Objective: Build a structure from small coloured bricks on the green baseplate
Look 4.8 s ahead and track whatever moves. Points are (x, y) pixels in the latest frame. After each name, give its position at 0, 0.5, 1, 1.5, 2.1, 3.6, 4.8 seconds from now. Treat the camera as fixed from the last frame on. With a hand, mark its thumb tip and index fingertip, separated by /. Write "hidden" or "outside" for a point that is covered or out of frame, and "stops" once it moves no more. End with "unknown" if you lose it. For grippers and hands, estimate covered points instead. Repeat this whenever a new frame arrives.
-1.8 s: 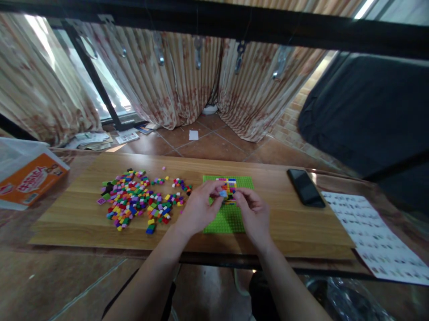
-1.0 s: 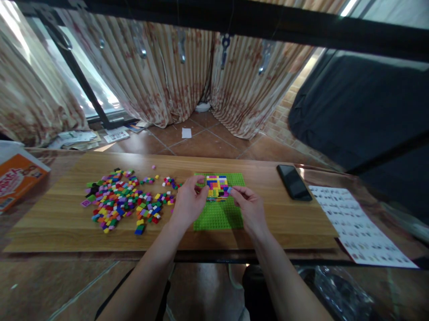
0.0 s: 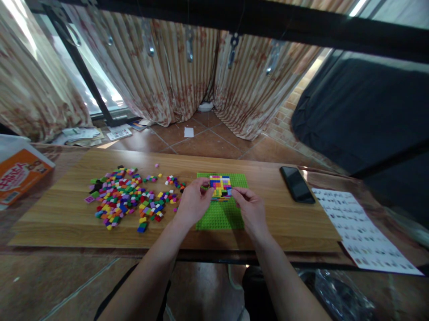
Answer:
left hand: (211, 189)/(214, 184) (211, 189)/(213, 184) (211, 189)/(214, 184) (212, 189)/(213, 185) (212, 188)/(212, 184) (207, 183)/(211, 181) (203, 193)/(208, 195)
right hand: (231, 190)/(232, 190) (232, 190)/(232, 190) (231, 190)/(231, 191) (230, 189)/(231, 190) (230, 188)/(233, 189) (236, 182)/(231, 185) (227, 188)/(221, 190)

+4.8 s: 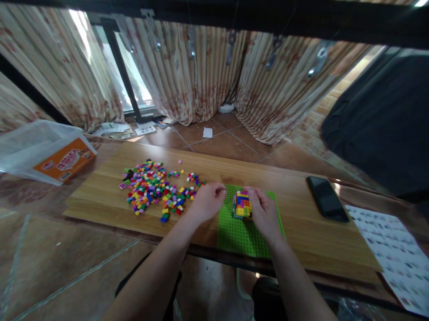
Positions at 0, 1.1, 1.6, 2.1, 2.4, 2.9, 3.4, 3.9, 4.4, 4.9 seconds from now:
dark blue brick: (164, 219) hidden hidden (189, 189) (232, 192) (254, 193) (252, 188) (241, 184) (229, 181) (230, 185)
dark green brick: (166, 216) hidden hidden (193, 187) (235, 192) (256, 195) (256, 189) (258, 186) (260, 183) (243, 185)
left hand: (223, 193)/(228, 195) (183, 184)/(184, 181) (169, 220)/(160, 218) (195, 192)/(190, 194) (232, 197)/(233, 193) (253, 198)/(254, 194) (252, 192)/(252, 190) (251, 188)/(249, 189) (231, 174)/(225, 176) (231, 182)/(231, 181)
right hand: (250, 190)/(242, 192) (243, 193)/(237, 196) (242, 194)/(237, 195) (243, 189)/(237, 192) (248, 193)/(245, 188) (256, 194)/(251, 187) (253, 192)/(248, 184) (249, 189)/(246, 189) (261, 184)/(258, 183) (244, 189)/(240, 186)

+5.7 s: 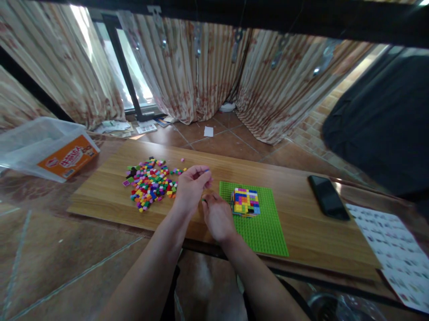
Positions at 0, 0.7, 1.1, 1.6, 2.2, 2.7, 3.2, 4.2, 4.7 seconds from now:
left hand: (214, 173)/(209, 170) (219, 181)/(220, 177) (237, 190)/(237, 188) (228, 190)/(236, 191) (236, 187)/(239, 194) (238, 186)/(240, 194) (238, 186)/(240, 194) (124, 181)/(124, 177) (127, 182)/(130, 182)
right hand: (205, 202)/(201, 202) (227, 195)/(225, 187) (233, 194)/(232, 189) (243, 191)/(240, 187) (239, 192)/(237, 188) (239, 193)/(236, 189) (243, 189)/(240, 186) (241, 201)/(243, 188) (242, 198)/(243, 189)

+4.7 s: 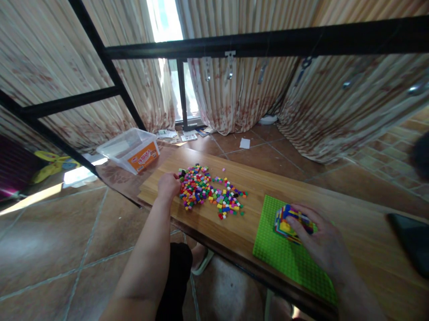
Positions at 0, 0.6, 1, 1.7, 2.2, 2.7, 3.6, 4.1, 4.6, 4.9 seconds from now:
light purple brick: hidden hidden (220, 180) (299, 213) (307, 208) (296, 206) (293, 208) stops
left hand: (179, 181)/(180, 181) (200, 190)/(202, 188) (221, 183)/(220, 183) (302, 214)/(296, 209) (289, 195)/(284, 195) (290, 199)/(293, 198) (291, 206)/(296, 202) (290, 206)/(297, 202) (271, 194)/(276, 194) (279, 200)/(284, 198)
right hand: (290, 218)/(290, 209) (289, 218)/(290, 209) (299, 212)/(298, 205) (293, 215)/(292, 209) (309, 212)/(303, 204) (297, 210)/(290, 203) (297, 209)/(290, 203) (296, 209)/(294, 206) stops

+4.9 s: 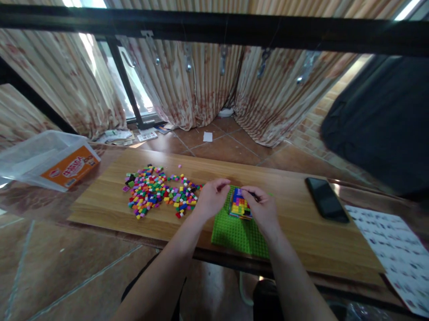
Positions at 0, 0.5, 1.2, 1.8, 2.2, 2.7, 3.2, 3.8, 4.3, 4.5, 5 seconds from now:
light purple brick: hidden hidden hidden hidden hidden hidden hidden hidden (190, 184) (212, 182) (247, 190)
left hand: (228, 187)/(233, 185) (231, 192)/(237, 188) (225, 188)/(230, 185) (186, 194)/(190, 193) (187, 195)/(193, 195) (177, 190)/(180, 189) (174, 200)/(179, 197) (178, 195)/(178, 194) (192, 188)/(191, 187) (215, 187)/(213, 184) (248, 193)/(249, 189)
right hand: (241, 190)/(239, 190) (240, 190)/(239, 191) (250, 184)/(243, 189) (257, 184)/(252, 188) (255, 185)/(250, 189) (253, 185)/(250, 189) (252, 186)/(248, 189) (250, 186)/(247, 189) (251, 185)/(247, 188) (252, 184)/(247, 186) (250, 189)/(242, 190)

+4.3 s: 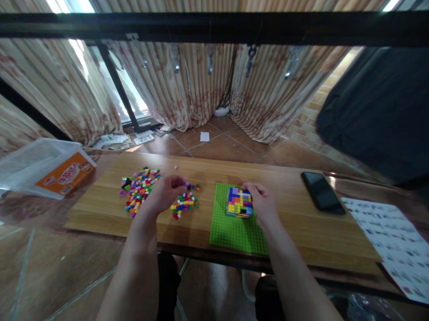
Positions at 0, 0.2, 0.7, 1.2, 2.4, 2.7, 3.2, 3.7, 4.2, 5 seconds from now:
light purple brick: (186, 185) (207, 182) (242, 188) (245, 185) (240, 191) (241, 192) (241, 191) (238, 192) (238, 192) hidden
left hand: (188, 189)/(188, 188) (211, 187)/(209, 184) (243, 191)/(244, 187) (226, 182)/(230, 178) (240, 190)/(239, 189) (239, 190)/(240, 192) (238, 190)/(240, 193) (228, 181)/(232, 189) (225, 182)/(226, 193) (231, 190)/(236, 192)
right hand: (247, 183)/(243, 186) (247, 182)/(242, 184) (245, 187)/(237, 188) (245, 187)/(243, 187) (238, 193)/(237, 192) (238, 194)/(238, 192) (239, 196)/(237, 191) (243, 187)/(238, 189) (237, 188)/(234, 190) (236, 189)/(234, 190)

